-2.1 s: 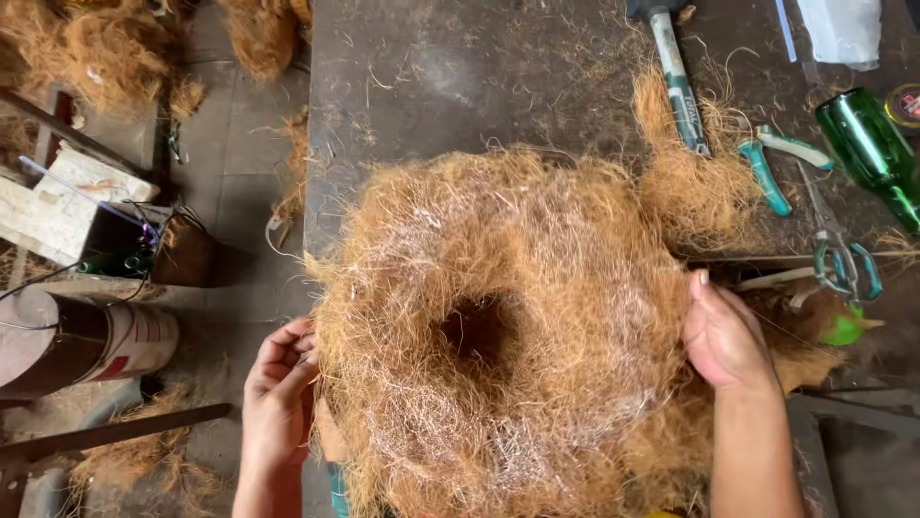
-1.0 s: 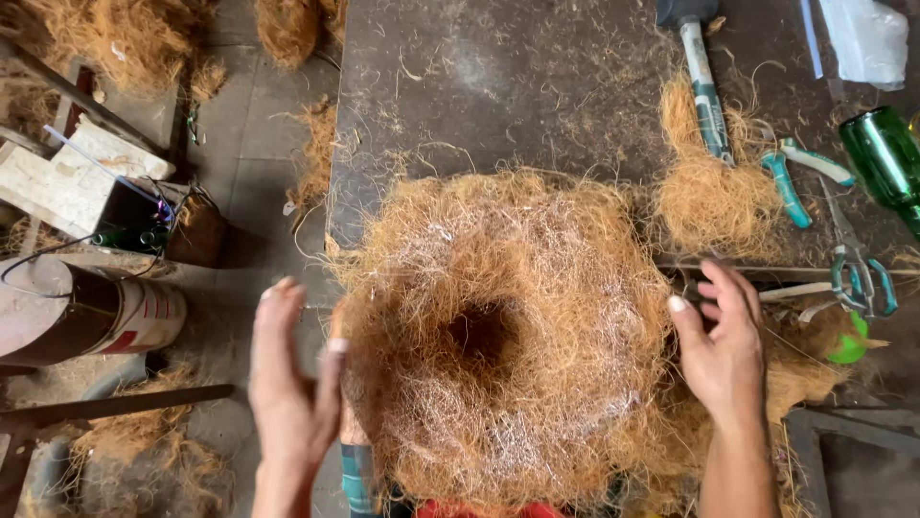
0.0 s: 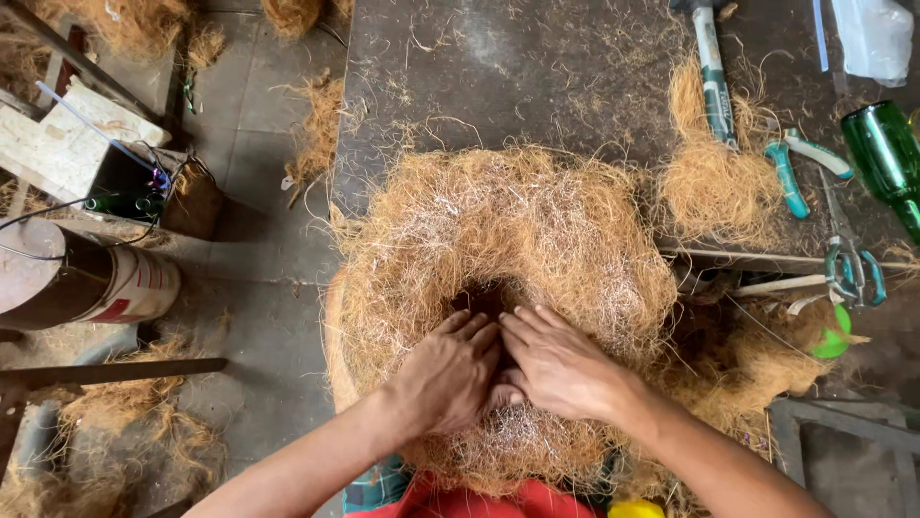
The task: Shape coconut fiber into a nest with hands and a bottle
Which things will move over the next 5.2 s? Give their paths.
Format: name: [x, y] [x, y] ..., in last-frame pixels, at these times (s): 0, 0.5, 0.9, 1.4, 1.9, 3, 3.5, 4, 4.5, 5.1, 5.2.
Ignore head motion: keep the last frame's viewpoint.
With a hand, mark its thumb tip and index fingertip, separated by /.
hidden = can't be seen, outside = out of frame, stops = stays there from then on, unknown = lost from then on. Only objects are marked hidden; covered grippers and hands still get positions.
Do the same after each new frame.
coconut fiber nest: [499, 314] [497, 315] [496, 311] [496, 314] [498, 316] [485, 322] stops
left hand: [522, 393]/[508, 343] [510, 413]/[477, 335] [506, 420]/[479, 338] [502, 424]/[422, 398] [481, 427]/[447, 351] [485, 422]/[443, 349] [492, 428]/[439, 364] [510, 440]/[439, 394] [508, 450]/[432, 437] [510, 451]/[439, 433] [507, 450]/[439, 435]
right hand: [503, 372]/[499, 329] [499, 385]/[512, 344] [492, 390]/[486, 346] [494, 396]/[497, 374] [462, 419]/[465, 362] [464, 449]/[450, 378] [445, 383]/[442, 378] [488, 367]/[463, 358] [466, 343]/[452, 343] [469, 348]/[473, 363] [477, 336]/[485, 354]

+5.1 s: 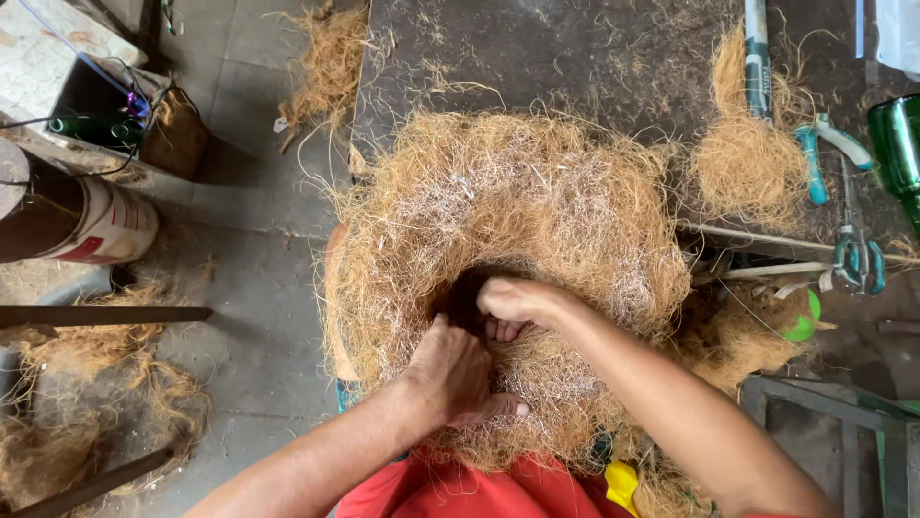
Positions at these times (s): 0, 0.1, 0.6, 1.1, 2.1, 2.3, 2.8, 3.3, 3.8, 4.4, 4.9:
left hand: [534, 413]/[461, 392] [530, 413]/[460, 394] [527, 415]/[455, 395] [523, 414]/[443, 402] [496, 361]/[442, 353] [494, 357]/[436, 357] [486, 336]/[472, 321] [482, 345]/[427, 348] [481, 344]/[423, 350] [482, 343]/[426, 349] [493, 310]/[475, 312]
right hand: [483, 310]/[485, 326] [490, 299]/[496, 318] [480, 298]/[457, 305] [451, 279]/[462, 292] [492, 320]/[484, 319] [491, 342]/[493, 338] [521, 330]/[511, 334] [468, 262]/[456, 255] [472, 244]/[456, 248] [493, 246]/[472, 242] [478, 269]/[472, 253]

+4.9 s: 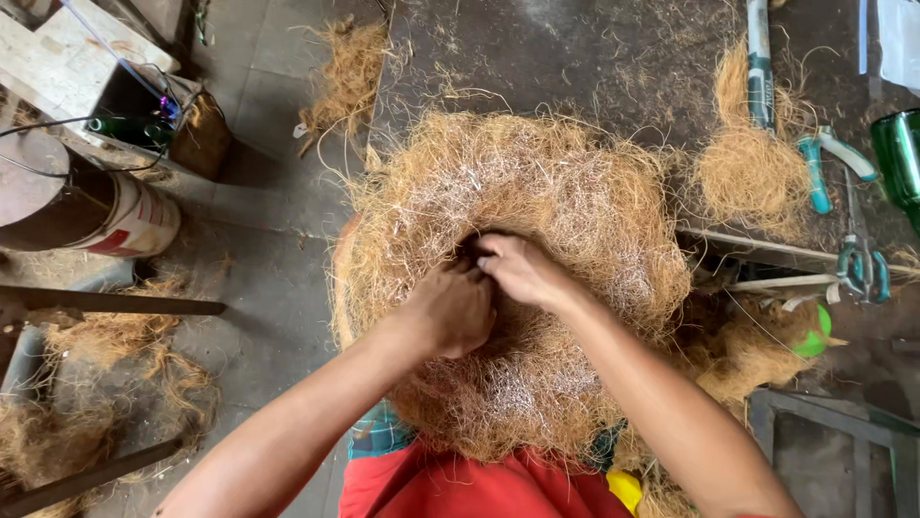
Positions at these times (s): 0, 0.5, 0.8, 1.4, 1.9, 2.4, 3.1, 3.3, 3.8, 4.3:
left hand: [495, 304]/[478, 307] [504, 228]/[503, 226] [511, 222]/[504, 229] [517, 220]/[498, 248] [509, 222]/[491, 246] [504, 336]/[491, 342] [523, 355]/[511, 341] [538, 350]/[545, 330] [550, 348]/[546, 332] [536, 348]/[538, 327]
right hand: [482, 265]/[476, 251] [513, 264]/[505, 228] [519, 273]/[518, 237] [501, 281]/[499, 274] [492, 335]/[511, 313] [503, 339]/[518, 322] [505, 287]/[506, 261] [513, 277]/[523, 244] [506, 275]/[497, 265] [476, 298]/[472, 296]

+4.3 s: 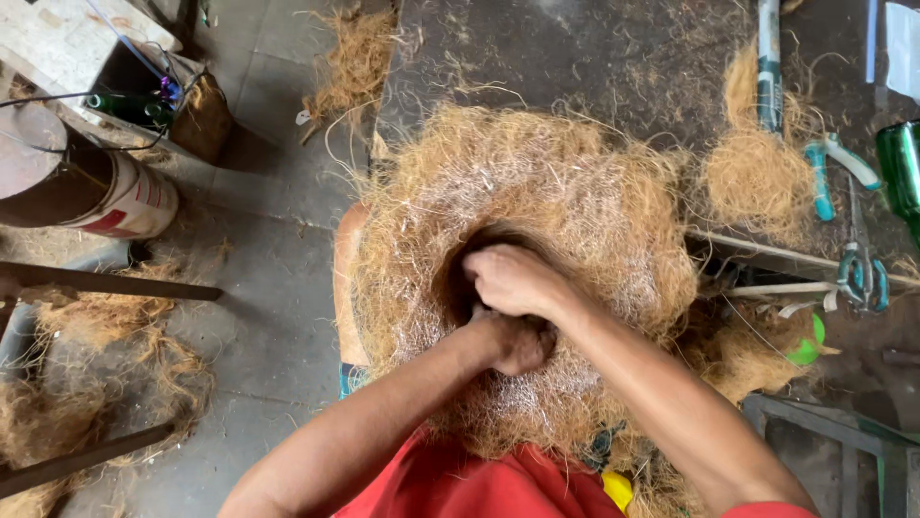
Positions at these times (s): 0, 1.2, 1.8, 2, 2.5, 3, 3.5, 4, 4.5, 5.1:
left hand: [539, 336]/[540, 315] [459, 294]/[454, 287] [474, 291]/[478, 276] [509, 336]/[452, 328] [505, 341]/[447, 336] [487, 324]/[437, 324] [480, 327]/[437, 320] [496, 325]/[445, 322] [525, 336]/[470, 335] [531, 355]/[500, 340]
right hand: [480, 283]/[475, 281] [509, 321]/[526, 298] [505, 330]/[531, 306] [512, 339]/[542, 319] [501, 324]/[515, 298] [500, 278]/[489, 276] [480, 261]/[466, 258] [501, 273]/[496, 254] [549, 261]/[542, 232] [535, 319]/[538, 298]

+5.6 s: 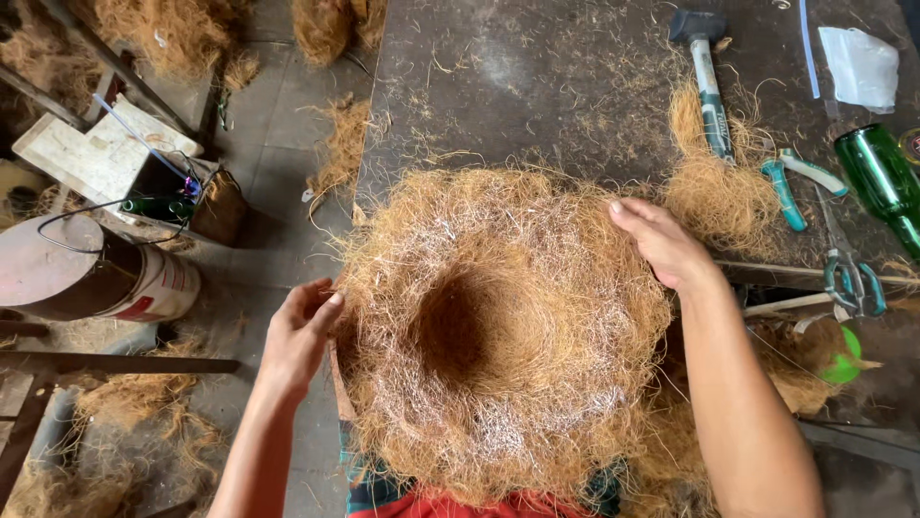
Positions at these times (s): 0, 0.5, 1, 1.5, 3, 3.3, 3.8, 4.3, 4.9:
coconut fiber nest: [500, 331] [493, 314] [488, 309] [482, 310] [468, 315] [464, 315] [463, 311] [468, 313] [474, 311]
left hand: [347, 296]/[334, 282] [341, 272]/[340, 250] [423, 154]/[449, 147] [476, 278]/[476, 284] [436, 353]/[419, 357] [417, 363]/[393, 369] [460, 401]/[440, 408] [478, 364]/[475, 361] [505, 377]/[506, 383]
right hand: [612, 209]/[611, 202] [626, 237]/[620, 230] [656, 384]/[637, 393] [705, 341]/[683, 326] [454, 354]/[456, 338] [447, 356]/[452, 346] [472, 384]/[478, 361] [485, 362]/[491, 337] [461, 318]/[466, 311]

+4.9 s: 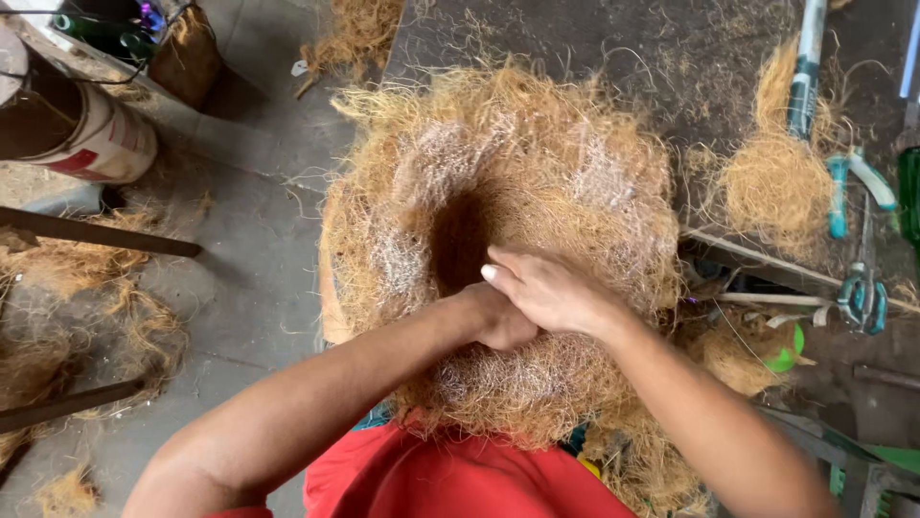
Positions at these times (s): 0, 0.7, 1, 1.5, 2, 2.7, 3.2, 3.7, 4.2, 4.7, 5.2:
coconut fiber nest: [500, 256] [512, 255] [516, 255] [498, 259] [486, 253] [461, 252] [449, 241] [489, 180] stops
green glass bottle: [910, 194] [910, 194] [910, 194] [910, 194] [910, 194] [910, 194] [910, 194] [910, 194] outside outside [772, 309]
left hand: [512, 329]/[508, 333] [537, 341]/[534, 326] [530, 336]/[529, 334] [481, 296]/[447, 273] [473, 281]/[443, 237] [490, 285]/[503, 216] [505, 252]/[517, 174] [813, 280]/[857, 251] [883, 243]/outside outside [852, 370]/[811, 320]
right hand: [497, 266]/[494, 255] [518, 269]/[522, 265] [516, 268]/[519, 267] [508, 230]/[506, 219] [493, 217]/[468, 200] [536, 249]/[525, 198] [563, 251]/[549, 207] [860, 259]/[878, 240] [916, 241]/outside outside [804, 351]/[814, 326]

